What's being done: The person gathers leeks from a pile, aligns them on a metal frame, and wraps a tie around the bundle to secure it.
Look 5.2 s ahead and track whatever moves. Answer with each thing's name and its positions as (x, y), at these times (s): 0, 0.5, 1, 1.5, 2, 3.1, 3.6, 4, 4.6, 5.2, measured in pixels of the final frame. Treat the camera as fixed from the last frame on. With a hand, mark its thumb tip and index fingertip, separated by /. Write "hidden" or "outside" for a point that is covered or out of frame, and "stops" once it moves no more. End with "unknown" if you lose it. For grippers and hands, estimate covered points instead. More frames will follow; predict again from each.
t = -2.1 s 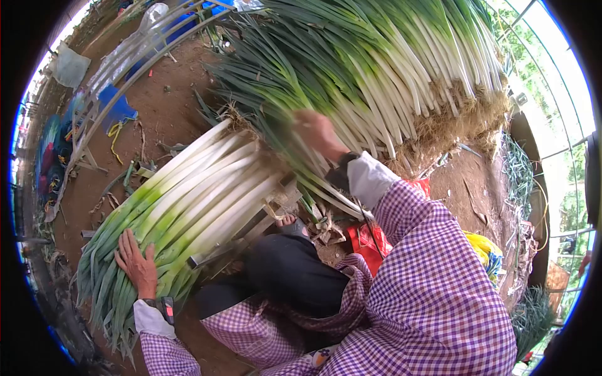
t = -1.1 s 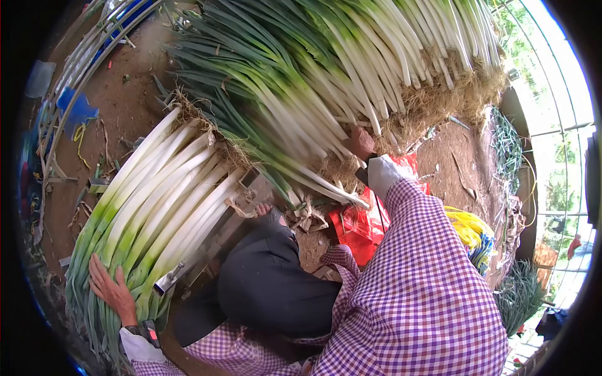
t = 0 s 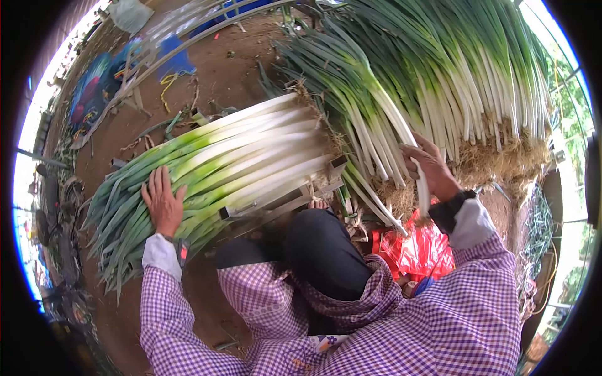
first small bunch of leeks: (384, 102) (280, 73) (203, 181) (199, 185) (207, 185) (203, 192) (210, 184) (209, 168) (218, 172) (224, 165)
left hand: (181, 188)/(163, 167) (183, 190)/(161, 167) (204, 249)/(195, 231) (165, 214)/(148, 184) (178, 216)/(161, 197) (159, 231)/(138, 211) (163, 225)/(144, 210) (161, 215)/(155, 174) (183, 190)/(168, 173) (185, 188)/(169, 173)
right hand: (404, 148)/(407, 134) (367, 186)/(346, 133) (267, 178)/(240, 158) (268, 175)/(247, 157) (269, 171)/(256, 157) (273, 168)/(268, 161) (272, 163)/(271, 159) (269, 149)/(264, 125) (276, 153)/(267, 141) (257, 168)/(248, 144)

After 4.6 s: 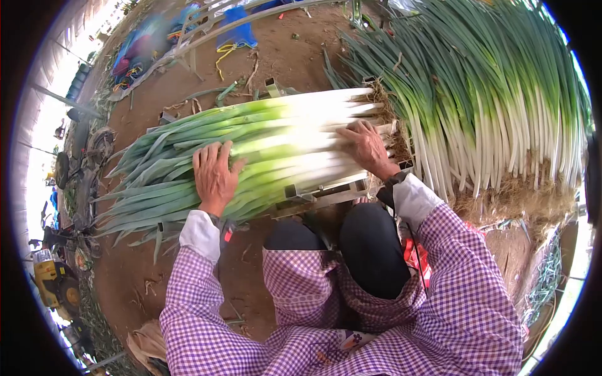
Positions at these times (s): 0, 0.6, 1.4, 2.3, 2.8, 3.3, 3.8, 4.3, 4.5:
second small bunch of leeks: hidden hidden (418, 175) (398, 185) (390, 172) (404, 158) (459, 103) (267, 38) (258, 125)
left hand: (243, 159)/(230, 138) (243, 157)/(230, 139) (259, 160)/(239, 138) (248, 160)/(235, 138) (250, 160)/(236, 138) (252, 159)/(236, 137) (257, 161)/(237, 140) (260, 164)/(236, 143) (262, 165)/(236, 143)
right hand: (346, 143)/(339, 129) (325, 154)/(321, 127) (318, 158)/(316, 129) (413, 215)/(417, 205) (405, 206)/(410, 204) (424, 203)/(428, 190) (489, 175)/(485, 158) (355, 91)/(345, 72) (316, 128)/(310, 120)

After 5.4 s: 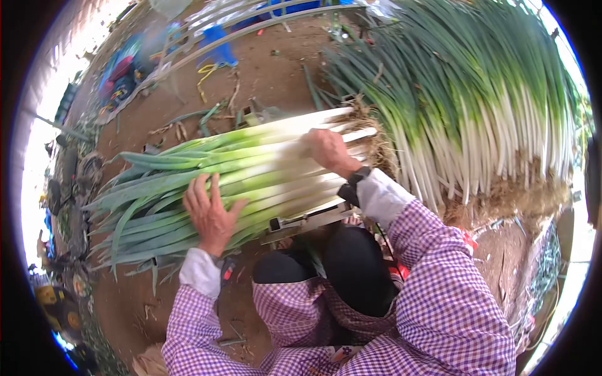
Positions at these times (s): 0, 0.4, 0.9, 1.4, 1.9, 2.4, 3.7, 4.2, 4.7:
second small bunch of leeks: (259, 153) (263, 145) (253, 148) (252, 149) (246, 144) (243, 154) (243, 152) (247, 144) (253, 142)
left hand: (245, 199)/(214, 174) (242, 197)/(214, 166) (242, 198)/(214, 166) (242, 197)/(213, 167) (244, 196)/(214, 167) (243, 195)/(214, 165) (222, 177)/(219, 172) (223, 169)/(213, 143) (232, 166)/(217, 144)
right hand: (302, 154)/(302, 142) (301, 146)/(301, 141) (292, 157)/(288, 148) (301, 151)/(297, 139) (295, 130)/(295, 124) (299, 150)/(295, 142) (300, 152)/(295, 142) (297, 130)/(294, 124) (304, 141)/(299, 127)

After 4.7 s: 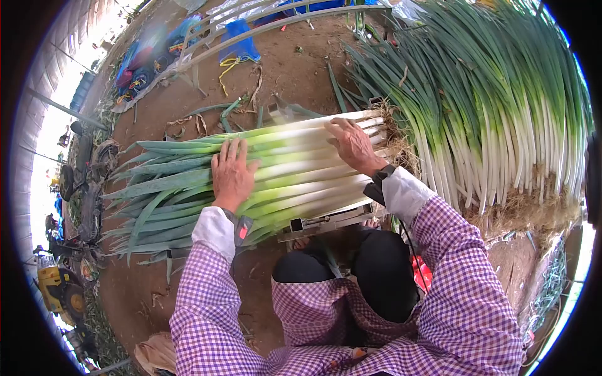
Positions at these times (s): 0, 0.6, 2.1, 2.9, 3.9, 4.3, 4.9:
left hand: (257, 163)/(242, 139) (260, 163)/(244, 138) (200, 186)/(188, 172) (204, 186)/(189, 169) (246, 182)/(231, 159) stops
right hand: (331, 142)/(327, 127) (328, 154)/(332, 128) (332, 163)/(333, 137) (336, 162)/(333, 138) (333, 164)/(337, 137) (427, 164)/(432, 149) (440, 193)/(448, 188)

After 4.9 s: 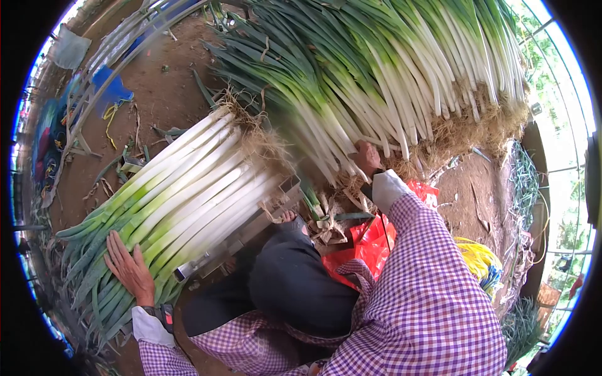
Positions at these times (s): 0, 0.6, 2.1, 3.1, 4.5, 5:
third small bunch of leeks: (309, 124) (305, 119) (286, 119) (344, 172) (432, 75) (341, 188)
right hand: (348, 155)/(355, 146) (328, 157)/(334, 142) (309, 159)/(316, 147) (372, 227)/(363, 233) (475, 229)/(476, 214) (380, 250)/(383, 247)

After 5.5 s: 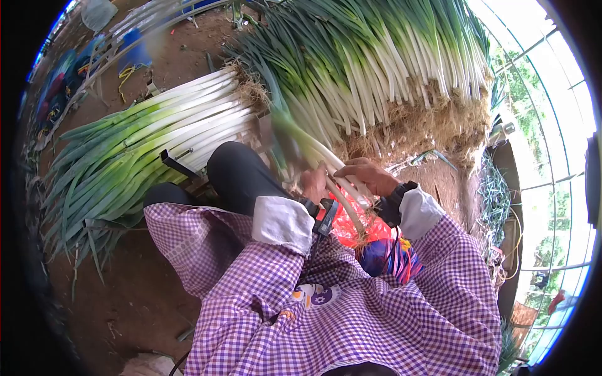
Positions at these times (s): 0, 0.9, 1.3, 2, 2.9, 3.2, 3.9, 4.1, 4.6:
third small bunch of leeks: (299, 139) (305, 142) (311, 129) (320, 140) (323, 139) (324, 138) (327, 147) (331, 142) (324, 153)
left hand: (321, 161)/(323, 168) (324, 161)/(326, 168) (330, 166)/(332, 170) (331, 165)/(336, 168) (330, 163)/(331, 168) (332, 157)/(344, 164) (323, 151)/(327, 156) (327, 150)/(333, 156) (324, 156)/(329, 164)
right hand: (338, 174)/(336, 175) (341, 195)/(341, 192) (369, 161)/(363, 163) (346, 177)/(342, 185) (338, 186)/(334, 189) (340, 196)/(338, 201) (358, 213)/(352, 219) (368, 203)/(363, 207) (356, 218)/(350, 223)

